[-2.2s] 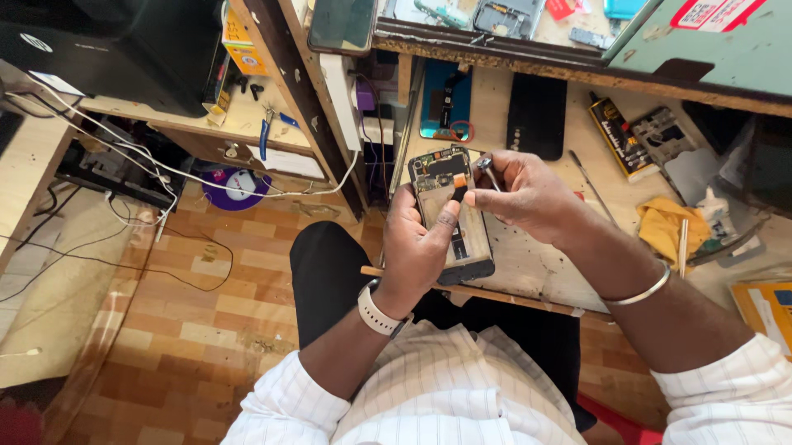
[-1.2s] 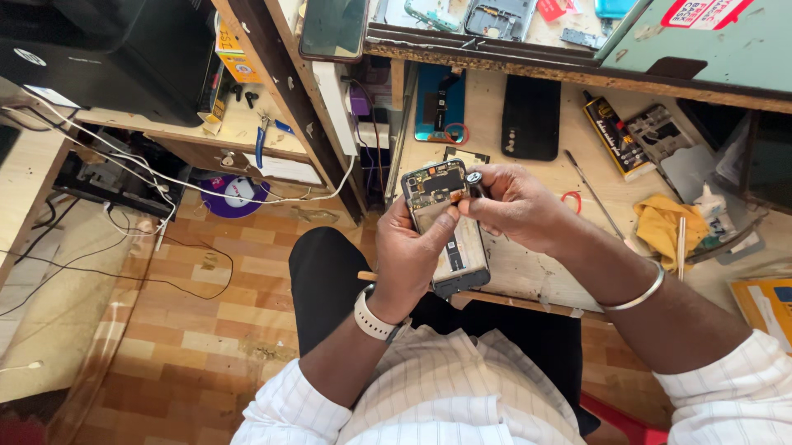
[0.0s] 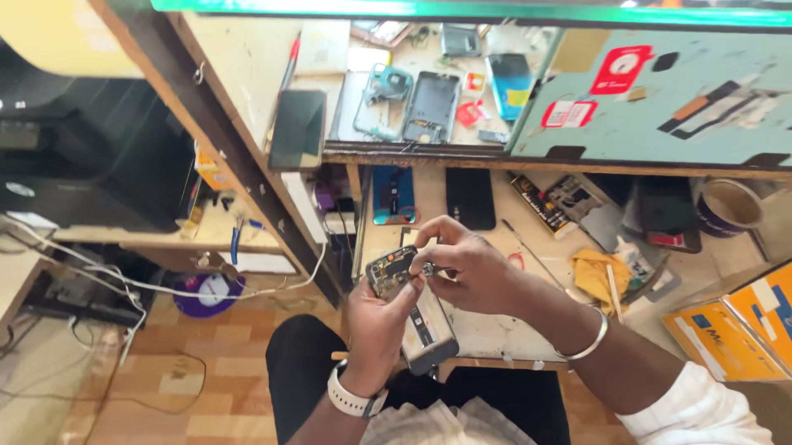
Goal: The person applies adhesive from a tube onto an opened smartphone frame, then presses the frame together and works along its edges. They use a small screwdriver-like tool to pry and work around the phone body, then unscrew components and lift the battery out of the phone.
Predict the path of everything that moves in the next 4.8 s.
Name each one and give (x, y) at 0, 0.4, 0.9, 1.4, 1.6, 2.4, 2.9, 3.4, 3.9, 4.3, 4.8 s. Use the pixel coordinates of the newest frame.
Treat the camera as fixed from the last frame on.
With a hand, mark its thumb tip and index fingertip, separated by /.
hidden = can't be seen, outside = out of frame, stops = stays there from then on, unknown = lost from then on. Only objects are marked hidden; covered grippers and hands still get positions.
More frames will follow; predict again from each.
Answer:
opened smartphone frame: (412, 309) (427, 323) (430, 323) (427, 321) (419, 311) (404, 304) (406, 307) (409, 305) (404, 302) stops
small metal screwdriver: (433, 271) (442, 279) (448, 288) (444, 286) (436, 282) (430, 264) (429, 271) (440, 252) (430, 244) stops
left hand: (419, 277)/(413, 263) (433, 290)/(424, 268) (432, 289)/(424, 266) (430, 291)/(423, 271) (422, 289)/(413, 270) (409, 280)/(398, 269) (410, 283)/(400, 269) (409, 279)/(402, 268) (405, 276)/(397, 267) (406, 278)/(399, 268) (400, 273)/(396, 263)
right hand: (432, 278)/(418, 270) (439, 292)/(432, 278) (446, 298)/(443, 283) (444, 292)/(438, 280) (437, 289)/(430, 277) (417, 282)/(413, 271) (419, 286)/(416, 273) (423, 275)/(423, 271) (413, 266)/(420, 254) (415, 269)/(422, 255) (413, 263)/(419, 249)

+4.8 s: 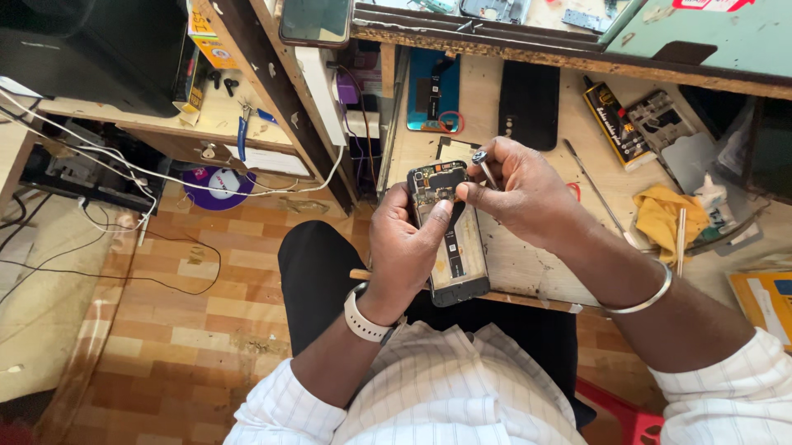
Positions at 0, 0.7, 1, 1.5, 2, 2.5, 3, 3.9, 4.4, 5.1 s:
opened smartphone frame: (449, 232) (447, 229) (446, 228) (448, 233) (452, 230) (443, 223) (450, 226) (454, 219) (460, 213) (458, 210)
left hand: (447, 202)/(441, 189) (445, 199)/(438, 186) (444, 199)/(439, 185) (448, 202)/(443, 189) (450, 201)/(444, 187) (443, 195)/(437, 183) (455, 202)/(445, 184) (460, 205)/(446, 180) (474, 228)/(450, 179) (458, 208)/(442, 168)
right hand: (461, 190)/(470, 173) (460, 188)/(465, 166) (458, 189)/(466, 166) (462, 194)/(474, 167) (468, 187)/(463, 159) (459, 186)/(451, 160) (466, 191)/(465, 163) (468, 197)/(458, 189) (472, 192)/(468, 185) (469, 203)/(461, 194)

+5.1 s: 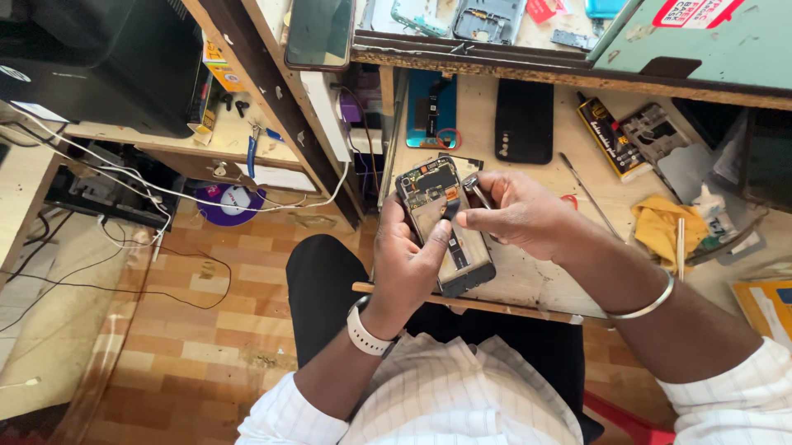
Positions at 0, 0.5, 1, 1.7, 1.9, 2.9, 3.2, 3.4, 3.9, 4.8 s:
opened smartphone frame: (447, 225) (437, 229) (439, 236) (438, 241) (437, 240) (439, 235) (440, 237) (440, 237) (439, 235) (444, 229)
small metal screwdriver: (479, 195) (472, 197) (473, 200) (477, 195) (478, 194) (480, 202) (479, 202) (483, 199) (478, 216) (478, 201)
left hand: (447, 223)/(430, 185) (441, 221)/(424, 191) (445, 223)/(427, 194) (445, 224)/(426, 198) (445, 221)/(427, 198) (447, 216)/(428, 200) (448, 218)/(430, 202) (449, 216)/(429, 203) (447, 215)/(427, 200) (449, 233)/(422, 179)
right hand: (458, 218)/(451, 209) (450, 215)/(438, 204) (451, 217)/(440, 211) (451, 212)/(446, 212) (448, 215)/(446, 191) (457, 211)/(461, 198) (459, 211)/(461, 197) (458, 214)/(462, 202) (457, 215)/(453, 197) (465, 205)/(462, 190)

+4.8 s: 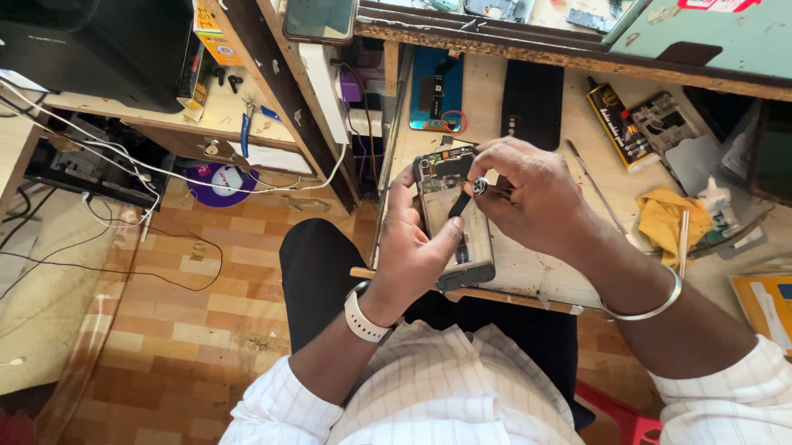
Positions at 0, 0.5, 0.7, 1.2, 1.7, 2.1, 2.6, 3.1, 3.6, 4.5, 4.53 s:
opened smartphone frame: (453, 218) (469, 221) (472, 220) (465, 217) (481, 236) (484, 239) (481, 235) (481, 244) (477, 247) (474, 230) (474, 230)
small metal screwdriver: (490, 189) (513, 183) (515, 181) (508, 173) (511, 188) (512, 194) (510, 188) (512, 195) (516, 200) (506, 182) (507, 182)
left hand: (458, 222)/(431, 165) (478, 195)/(445, 134) (478, 194)/(462, 138) (469, 190)/(452, 142) (485, 203)/(470, 152) (493, 210)/(476, 155) (488, 208)/(471, 151) (485, 212)/(468, 155) (486, 210)/(470, 160) (472, 216)/(459, 150) (473, 214)/(460, 147)
right hand: (475, 193)/(474, 177) (490, 190)/(495, 182) (491, 188)/(497, 180) (485, 193)/(478, 167) (493, 195)/(493, 184) (498, 200)/(500, 185) (494, 196)/(496, 181) (492, 199)/(492, 181) (497, 204)/(497, 191) (488, 194)/(490, 178) (487, 193)/(490, 178)

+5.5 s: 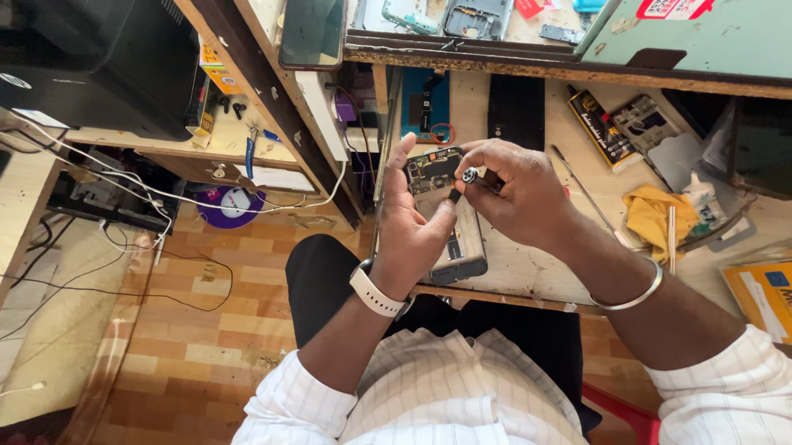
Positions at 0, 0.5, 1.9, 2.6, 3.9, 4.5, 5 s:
opened smartphone frame: (447, 216) (435, 215) (425, 210) (434, 207) (427, 209) stops
small metal screwdriver: (479, 178) (480, 175) (452, 186) (475, 158) (466, 158) stops
left hand: (450, 204)/(412, 135) (444, 189)/(411, 147) (429, 184)/(398, 144) (434, 183)/(406, 143) (428, 183)/(399, 143) stops
right hand: (461, 188)/(464, 173) (462, 183)/(458, 168) (452, 192)/(438, 174) (451, 176)/(454, 149) (440, 173)/(445, 149) (442, 176)/(438, 164) (438, 175)/(435, 165)

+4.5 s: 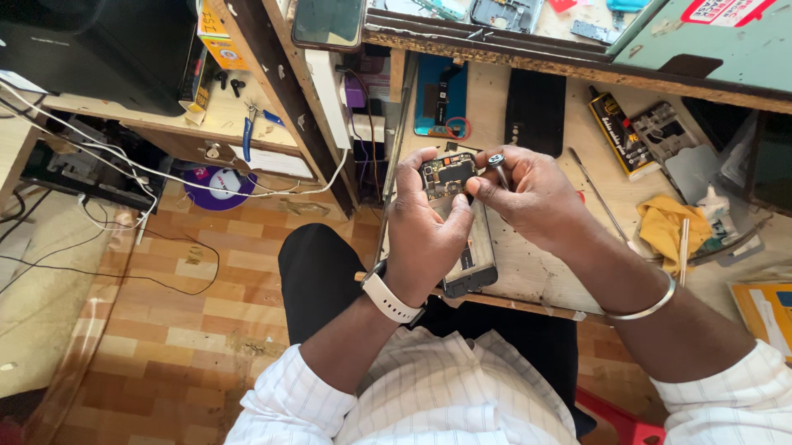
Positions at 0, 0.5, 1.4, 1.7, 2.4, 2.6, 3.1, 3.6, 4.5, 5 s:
small metal screwdriver: (500, 171) (497, 168) (506, 167) (504, 165) (500, 168) (499, 168) (498, 172) (503, 166) (494, 174) (516, 167)
left hand: (459, 197)/(432, 152) (459, 195)/(432, 150) (467, 195)/(439, 150) (466, 193)/(438, 147) (464, 189)/(438, 144) (463, 192)/(437, 146) (466, 197)/(441, 150) (468, 194)/(442, 148) (465, 194)/(441, 147) (478, 188)/(454, 150)
right hand: (472, 185)/(468, 171) (469, 184)/(465, 172) (480, 181)/(476, 170) (479, 181)/(474, 170) (474, 181)/(469, 168) (472, 183)/(469, 169) (473, 189)/(482, 182) (482, 181)/(478, 172) (473, 188)/(481, 175) (491, 187)/(487, 171)

